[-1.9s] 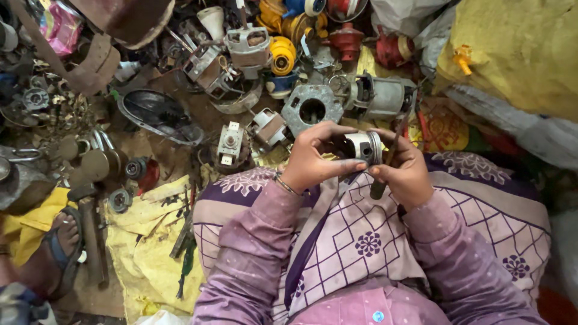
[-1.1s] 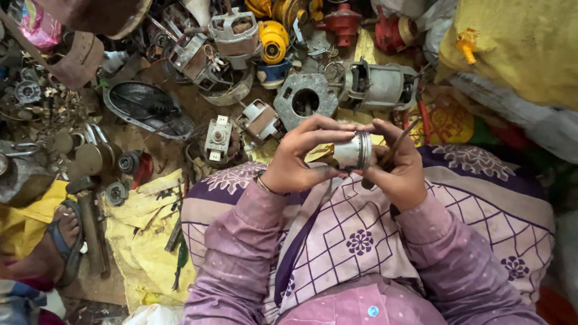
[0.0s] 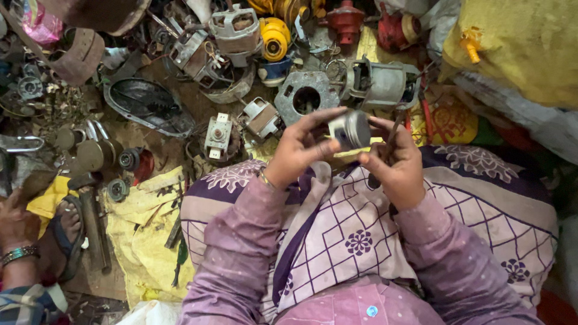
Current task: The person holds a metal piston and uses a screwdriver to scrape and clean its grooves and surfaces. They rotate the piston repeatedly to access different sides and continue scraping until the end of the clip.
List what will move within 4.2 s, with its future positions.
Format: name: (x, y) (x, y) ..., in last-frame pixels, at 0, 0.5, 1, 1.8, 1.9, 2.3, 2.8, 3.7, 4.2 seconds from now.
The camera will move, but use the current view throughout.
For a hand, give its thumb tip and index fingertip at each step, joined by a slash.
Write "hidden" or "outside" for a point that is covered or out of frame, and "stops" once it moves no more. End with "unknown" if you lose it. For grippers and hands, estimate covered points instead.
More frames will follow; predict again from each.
grooved metal piston: (350, 130) (304, 95) (317, 91) (325, 96) (328, 98) (337, 109) (350, 122) (352, 132) (352, 134)
dark-handled screwdriver: (387, 148) (402, 143) (412, 144) (406, 145) (405, 143) (400, 145) (396, 141) (385, 148) (384, 147)
left hand: (337, 146)/(341, 112) (316, 112)/(295, 87) (326, 113)/(302, 84) (334, 117)/(312, 84) (325, 136)/(317, 96) (327, 117)/(304, 85) (362, 143)/(345, 106) (360, 149)/(353, 108) (361, 148)/(356, 110)
right hand: (361, 157)/(374, 121) (387, 136)/(382, 128) (396, 136)/(391, 129) (390, 136)/(386, 129) (388, 136)/(382, 130) (384, 138)/(380, 131) (384, 127)/(375, 123) (375, 135)/(364, 128) (373, 136)/(363, 126)

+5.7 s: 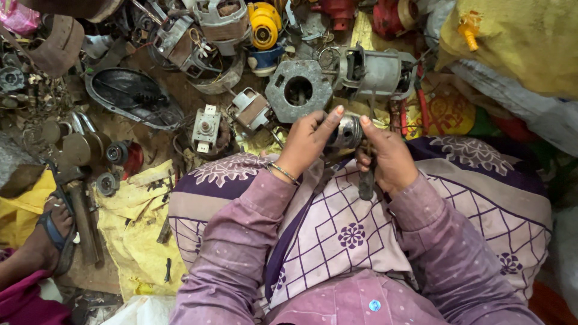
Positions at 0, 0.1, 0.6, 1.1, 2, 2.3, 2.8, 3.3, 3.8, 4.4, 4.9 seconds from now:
grooved metal piston: (346, 131) (347, 130) (355, 117) (349, 114) (338, 119) (340, 118) (352, 112) (369, 108) (353, 123) (355, 122) (366, 114)
dark-handled screwdriver: (368, 155) (368, 155) (372, 149) (371, 147) (373, 138) (374, 138) (371, 150) (371, 149) (363, 153) (365, 151) (370, 152)
left hand: (339, 112)/(324, 132) (338, 111)/(326, 127) (348, 124)/(343, 103) (349, 129)/(342, 100) (340, 134)/(338, 102) (343, 134)/(337, 100) (341, 130)/(340, 99) (338, 124)/(341, 99) (353, 135)/(347, 101) (337, 115)/(339, 111) (340, 122)/(336, 112)
right hand: (367, 120)/(354, 135) (368, 118)/(354, 131) (381, 112)/(363, 119) (371, 122)/(362, 126) (345, 140)/(353, 112) (348, 139)/(355, 114) (378, 117)/(363, 122) (398, 106)/(366, 111) (377, 115)/(352, 128) (375, 119)/(355, 125) (393, 109)/(356, 118)

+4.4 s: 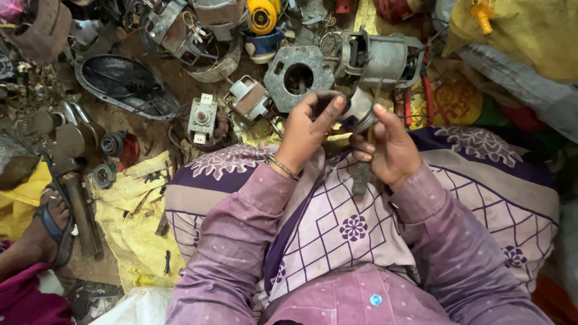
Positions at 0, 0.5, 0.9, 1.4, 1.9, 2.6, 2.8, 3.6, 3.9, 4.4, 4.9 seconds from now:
grooved metal piston: (359, 110) (371, 102) (373, 103) (317, 93) (319, 97) (325, 102) (324, 102) (321, 102) (320, 101) (324, 102) (318, 98)
dark-handled screwdriver: (368, 141) (374, 142) (374, 143) (368, 132) (357, 138) (356, 137) (358, 137) (381, 129) (358, 135) stops
left hand: (340, 102)/(342, 99) (344, 110)/(340, 100) (356, 122)/(342, 85) (315, 90)/(316, 88) (299, 77)/(323, 81) (309, 83)/(329, 93) (309, 83)/(326, 97) (303, 76)/(324, 106) (304, 78)/(320, 97) (311, 83)/(319, 100) (300, 75)/(316, 95)
right hand: (380, 107)/(359, 113) (399, 97)/(360, 107) (402, 96)/(362, 108) (370, 116)/(366, 93) (357, 145)/(338, 116) (355, 144)/(337, 117) (356, 145)/(338, 117) (358, 122)/(363, 104) (348, 138)/(340, 112) (345, 139)/(339, 116) (350, 136)/(345, 113)

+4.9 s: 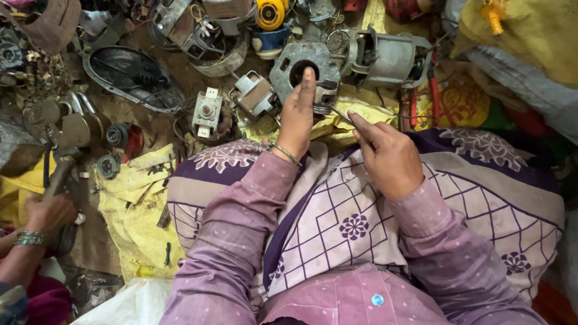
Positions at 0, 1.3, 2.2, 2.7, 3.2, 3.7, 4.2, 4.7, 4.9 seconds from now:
grooved metal piston: (324, 97) (324, 100) (332, 105) (326, 104) stops
left hand: (307, 73)/(323, 94) (301, 73)/(328, 89) (314, 81)/(333, 103) (308, 80)/(328, 89) (303, 74)/(329, 97) (307, 81)/(323, 86) (305, 77)/(330, 96) (309, 79)/(324, 100) (307, 78)/(327, 91)
right hand: (356, 134)/(351, 112) (358, 129)/(356, 110) (351, 136)/(348, 120) (357, 136)/(354, 123) (368, 133)/(365, 118) (362, 140)/(357, 123) (365, 136)/(363, 118) (368, 139)/(363, 121) (369, 137)/(365, 117)

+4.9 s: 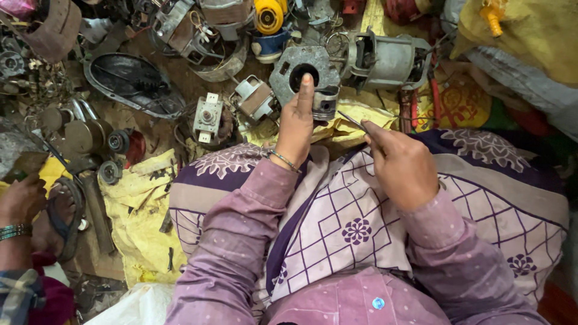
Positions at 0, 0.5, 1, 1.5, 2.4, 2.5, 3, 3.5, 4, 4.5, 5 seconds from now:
grooved metal piston: (324, 103) (328, 106) (329, 108) (327, 106) (325, 105) (325, 103) (335, 114) (343, 120) (361, 144) (351, 149) (369, 128)
dark-handled screwdriver: (375, 140) (364, 148) (365, 146) (377, 141) (379, 139) (381, 139) (393, 131) (370, 141) (397, 129) (390, 134) (420, 125)
left hand: (304, 81)/(326, 93) (311, 88)/(330, 102) (312, 88)/(324, 112) (305, 87)/(328, 98) (303, 82)/(329, 109) (300, 84)/(330, 104) (312, 84)/(344, 96) (324, 90)/(354, 107) (361, 131)/(364, 108) (363, 175)/(357, 118) (365, 159)/(375, 111)
right hand: (368, 139)/(364, 119) (357, 147)/(352, 128) (358, 144)/(355, 128) (368, 139)/(368, 125) (374, 139)/(369, 122) (376, 141)/(371, 122) (372, 131)/(378, 115) (358, 137)/(363, 128) (379, 126)/(386, 125) (372, 133)/(377, 124) (397, 116)/(395, 116)

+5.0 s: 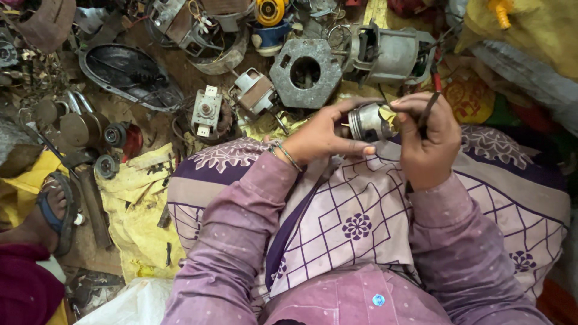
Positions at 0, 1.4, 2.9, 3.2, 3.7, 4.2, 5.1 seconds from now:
grooved metal piston: (372, 122) (357, 140) (335, 112) (333, 113) (340, 116) (311, 75) (219, 40)
dark-handled screwdriver: (424, 119) (409, 120) (366, 140) (360, 143) (397, 116) (422, 97) hidden
thin piston ring: (383, 95) (375, 111) hidden hidden hidden hidden hidden
left hand: (368, 154)/(378, 105) (361, 166)/(363, 122) (360, 110)/(333, 110) (344, 85)/(330, 109) (350, 89)/(354, 113) (294, 52)/(311, 56) (184, 19)/(215, 13)
right hand: (401, 110)/(399, 110) (395, 104)/(396, 96) (345, 139)/(348, 127) (346, 139)/(350, 131) (379, 113)/(381, 109) (399, 94)/(401, 88) (338, 117)/(341, 100)

